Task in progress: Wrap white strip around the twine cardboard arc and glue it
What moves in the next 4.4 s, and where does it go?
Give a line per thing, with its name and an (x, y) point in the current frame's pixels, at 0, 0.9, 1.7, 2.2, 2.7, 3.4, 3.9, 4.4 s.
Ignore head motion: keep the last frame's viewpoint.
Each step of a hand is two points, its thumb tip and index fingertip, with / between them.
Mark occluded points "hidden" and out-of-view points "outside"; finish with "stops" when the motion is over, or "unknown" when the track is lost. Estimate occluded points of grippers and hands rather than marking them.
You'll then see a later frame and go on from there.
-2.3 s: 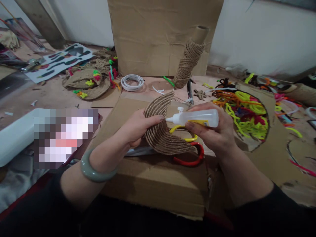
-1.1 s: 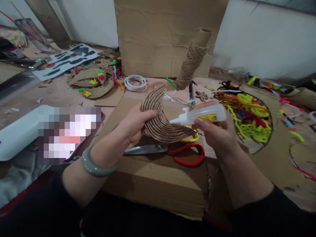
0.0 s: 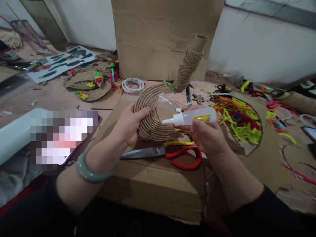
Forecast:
twine-covered cardboard crescent: (147, 119) (153, 120) stops
left hand: (155, 110)/(152, 102) (164, 120)/(164, 111) stops
right hand: (191, 121)/(186, 113) (188, 120)/(190, 110) (182, 120)/(190, 112) (182, 121)/(190, 115) (182, 123)/(189, 117) (182, 121)/(195, 104) (183, 122)/(195, 106) (183, 118)/(192, 108)

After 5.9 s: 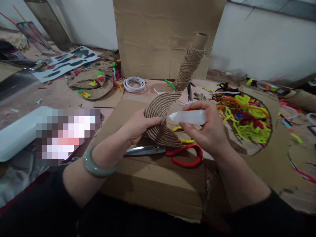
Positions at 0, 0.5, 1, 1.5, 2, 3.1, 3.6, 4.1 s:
clear glue bottle with yellow label: (188, 117) (192, 112) (189, 117) (189, 119) (188, 119) (189, 117) (191, 110) (186, 113)
left hand: (167, 119)/(164, 112) (165, 117)/(163, 110) (165, 117)/(164, 111) (166, 117)/(164, 111) (167, 118)/(164, 111) (167, 119)/(165, 110) (162, 114)/(159, 105) (152, 109)/(148, 97)
right hand: (180, 122)/(189, 109) (183, 118)/(191, 106) (181, 124)/(187, 112) (182, 124)/(191, 112) (182, 124)/(191, 112) (182, 119)/(189, 114) (190, 112)/(192, 105) (194, 112)/(188, 109)

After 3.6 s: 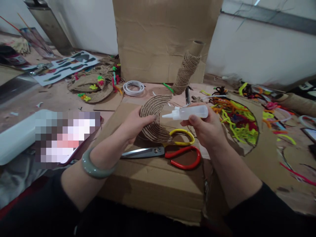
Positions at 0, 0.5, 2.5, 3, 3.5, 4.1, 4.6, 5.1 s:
twine-covered cardboard crescent: (150, 121) (150, 124) (145, 130) stops
clear glue bottle with yellow label: (188, 113) (183, 116) (139, 100) (138, 104) (139, 104) (139, 103) (138, 102) (140, 106)
scissors with red and yellow handles: (162, 151) (162, 151) hidden (186, 174) (184, 171) (185, 169) (190, 167) (190, 165)
left hand: (160, 117)/(157, 108) (150, 112)/(146, 101) (137, 95)/(141, 100) (137, 95)/(143, 98) (139, 93)/(144, 99) (140, 93)/(145, 97) (142, 94)/(142, 100) (145, 99)/(143, 101)

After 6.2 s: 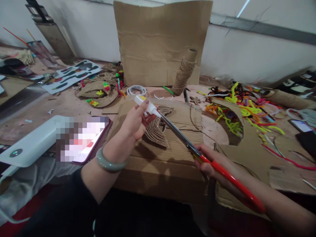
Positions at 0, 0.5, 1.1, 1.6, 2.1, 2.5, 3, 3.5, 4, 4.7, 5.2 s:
twine-covered cardboard crescent: (153, 127) (153, 127) (153, 127) (153, 127) (153, 127) (153, 125) (155, 122) (158, 127) (160, 128) (154, 119) (154, 119)
clear glue bottle with yellow label: (147, 105) (145, 104) (144, 105) (159, 116) (175, 106) (175, 105) (184, 101) (182, 103) (178, 104) (185, 103) (184, 103)
scissors with red and yellow handles: (195, 151) (192, 145) (177, 160) stops
left hand: (149, 98)/(148, 101) (143, 96)/(143, 99) (142, 95)/(147, 102) (165, 107)/(165, 112) (157, 116)/(150, 113) (156, 115)/(152, 108) (160, 112)/(161, 112) (168, 118)/(165, 115) (169, 119)/(167, 113) (161, 112)/(161, 110) (162, 113)/(162, 111)
right hand: (196, 162)/(188, 153) (200, 152)/(190, 154) (188, 165)/(179, 154) (155, 120)/(156, 119) (171, 106)/(173, 106) (173, 104)/(174, 104) (184, 102)/(180, 101) (183, 103)/(178, 102) (177, 107)/(175, 104) (175, 107)/(180, 101) (174, 108)/(178, 102)

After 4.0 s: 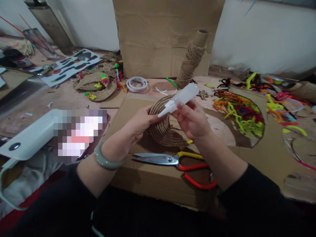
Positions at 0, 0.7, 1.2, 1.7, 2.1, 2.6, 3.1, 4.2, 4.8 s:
twine-covered cardboard crescent: (159, 125) (152, 115) stops
clear glue bottle with yellow label: (179, 99) (188, 98) (186, 98) (188, 98) (188, 98) (189, 97) (186, 98) stops
left hand: (169, 116)/(167, 109) (161, 108)/(161, 105) (162, 109)/(161, 106) (162, 109)/(162, 106) (162, 109)/(163, 108) (164, 109)/(162, 106) (162, 109)/(161, 106) (162, 110)/(163, 109) (163, 110)/(164, 108)
right hand: (177, 103)/(177, 99) (176, 103)/(182, 96) (175, 104)/(179, 97) (176, 102)/(182, 96) (176, 103)/(180, 98) (177, 103)/(181, 97) (180, 102)/(182, 95) (184, 99)/(187, 97) (185, 98)/(187, 98)

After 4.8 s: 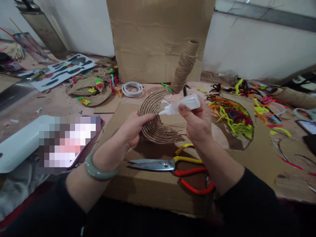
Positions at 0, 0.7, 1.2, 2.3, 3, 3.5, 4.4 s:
right hand: (178, 104)/(181, 103) (179, 104)/(179, 103) (179, 104)/(181, 102) (176, 108)/(183, 95) (178, 106)/(181, 95) (179, 104)/(183, 94) (175, 109)/(179, 96)

